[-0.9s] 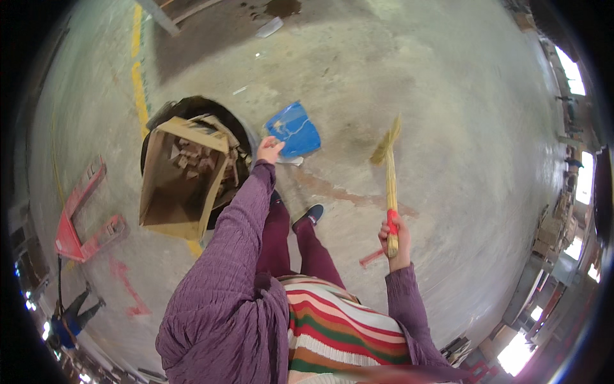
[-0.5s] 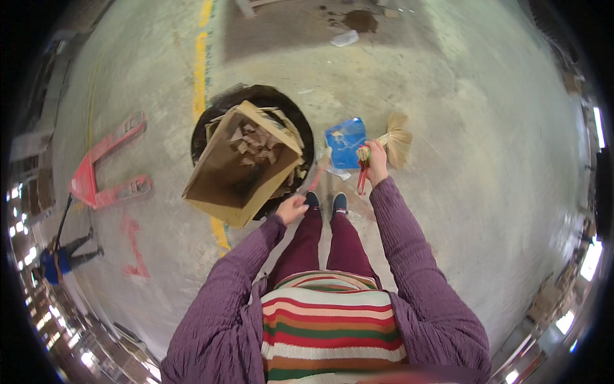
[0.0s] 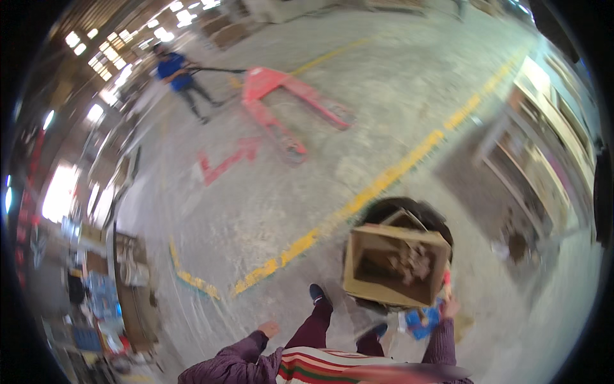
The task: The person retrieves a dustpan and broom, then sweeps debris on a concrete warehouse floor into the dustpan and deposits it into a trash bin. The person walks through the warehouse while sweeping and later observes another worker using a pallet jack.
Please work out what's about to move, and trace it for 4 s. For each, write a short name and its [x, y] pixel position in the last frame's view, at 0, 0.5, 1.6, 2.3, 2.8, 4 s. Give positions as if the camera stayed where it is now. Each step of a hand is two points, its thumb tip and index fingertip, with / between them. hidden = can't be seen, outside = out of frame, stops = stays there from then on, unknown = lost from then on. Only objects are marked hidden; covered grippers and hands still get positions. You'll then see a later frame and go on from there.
left hand: [286, 327]/[282, 328] [222, 264]/[223, 268] [152, 203]/[153, 206] [139, 171]/[139, 173] [128, 146]/[128, 145] [138, 117]/[138, 119]
right hand: [450, 294]/[450, 292] [405, 211]/[411, 208] [199, 159]/[202, 159] [150, 131]/[152, 131] [170, 133]/[173, 133] [160, 105]/[161, 106]

